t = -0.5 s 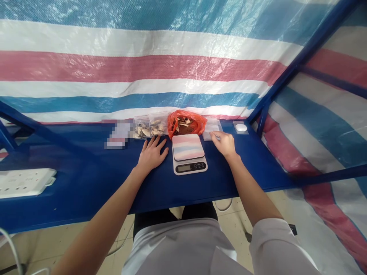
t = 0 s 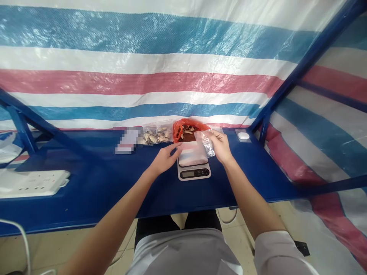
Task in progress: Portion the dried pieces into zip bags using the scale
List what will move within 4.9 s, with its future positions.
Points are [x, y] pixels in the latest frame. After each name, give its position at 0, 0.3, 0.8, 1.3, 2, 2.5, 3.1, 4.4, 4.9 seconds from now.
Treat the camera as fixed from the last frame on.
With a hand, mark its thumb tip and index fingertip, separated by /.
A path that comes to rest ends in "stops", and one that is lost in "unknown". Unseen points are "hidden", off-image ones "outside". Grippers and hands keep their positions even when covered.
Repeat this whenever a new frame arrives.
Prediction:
clear zip bag: [205, 143] [192, 144] [186, 141] [169, 144] [174, 141] [172, 144] [176, 147] [178, 146] [179, 145]
left hand: [182, 149]/[182, 143] [186, 141]/[187, 138] [176, 138]/[175, 134] [169, 131]/[169, 130] [174, 138]/[171, 129] [170, 135]/[171, 129] [180, 134]/[179, 141] [188, 152]/[180, 130] [185, 149]/[180, 132]
right hand: [204, 132]/[202, 135] [195, 130]/[193, 132] [195, 129]/[192, 133] [179, 128]/[177, 129] [185, 129]/[186, 129] [185, 135]/[182, 135] [183, 140]/[180, 140] [185, 140]/[184, 140] [187, 137]/[187, 133]

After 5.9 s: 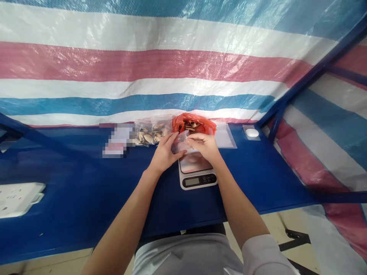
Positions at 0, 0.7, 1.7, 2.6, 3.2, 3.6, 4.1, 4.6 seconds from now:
clear zip bag: [181, 144] [180, 140] [176, 137] stops
left hand: [186, 152]/[180, 132] [190, 143]/[183, 127] [184, 137]/[178, 124] stops
right hand: [186, 141]/[184, 140] [188, 133]/[186, 130] [190, 127]/[187, 127] [190, 126]/[186, 126] [192, 127]/[188, 123] stops

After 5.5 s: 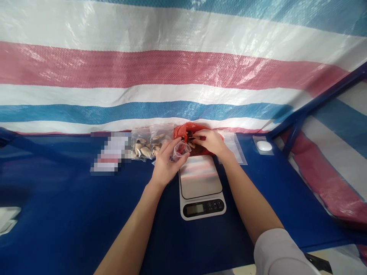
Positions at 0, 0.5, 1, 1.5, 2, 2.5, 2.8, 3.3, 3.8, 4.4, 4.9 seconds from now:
bunch of dried slices: [192, 141] [193, 139] [191, 143] [189, 148] [187, 150] [186, 150] [187, 151] [184, 154] hidden hidden hidden
left hand: [188, 153]/[183, 138] [192, 154]/[186, 138] [194, 156]/[191, 139] [192, 156]/[188, 137] [194, 157]/[188, 136] [194, 157]/[187, 136] [195, 159]/[188, 136] [192, 157]/[186, 140] [187, 154]/[182, 139] stops

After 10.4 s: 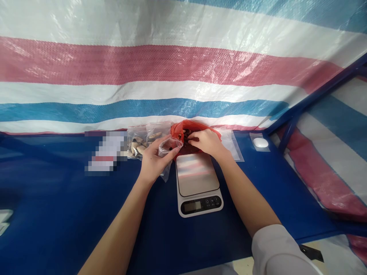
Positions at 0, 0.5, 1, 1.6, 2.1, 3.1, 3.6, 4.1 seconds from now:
clear zip bag: hidden [170, 154] [174, 158] [173, 158] [171, 161] [189, 168] [200, 171] [199, 168]
dark-edged dried slice: [189, 140] [192, 133] [181, 148] hidden hidden hidden hidden hidden
right hand: [190, 140]/[188, 139] [196, 136]/[192, 135] [188, 148]/[184, 153] [178, 152]/[177, 155] [181, 149]/[183, 156] [200, 161]/[198, 160] [222, 165]/[217, 166] [222, 162]/[219, 164]

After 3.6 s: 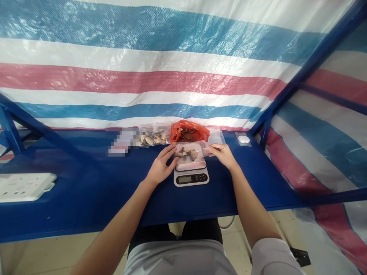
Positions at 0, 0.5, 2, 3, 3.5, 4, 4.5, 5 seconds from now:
left hand: [177, 158]/[179, 148] [178, 157]/[181, 150] [167, 163]/[166, 152] [167, 162]/[166, 151] [179, 155]/[182, 146] [184, 157]/[187, 150] [195, 136]/[196, 133] [194, 135]/[194, 136]
right hand: [206, 146]/[204, 151] [206, 147]/[206, 151] [211, 159]/[210, 151] [212, 158]/[211, 150] [211, 149]/[209, 148] [207, 153]/[207, 151] [202, 143]/[200, 142] [198, 135]/[196, 137]

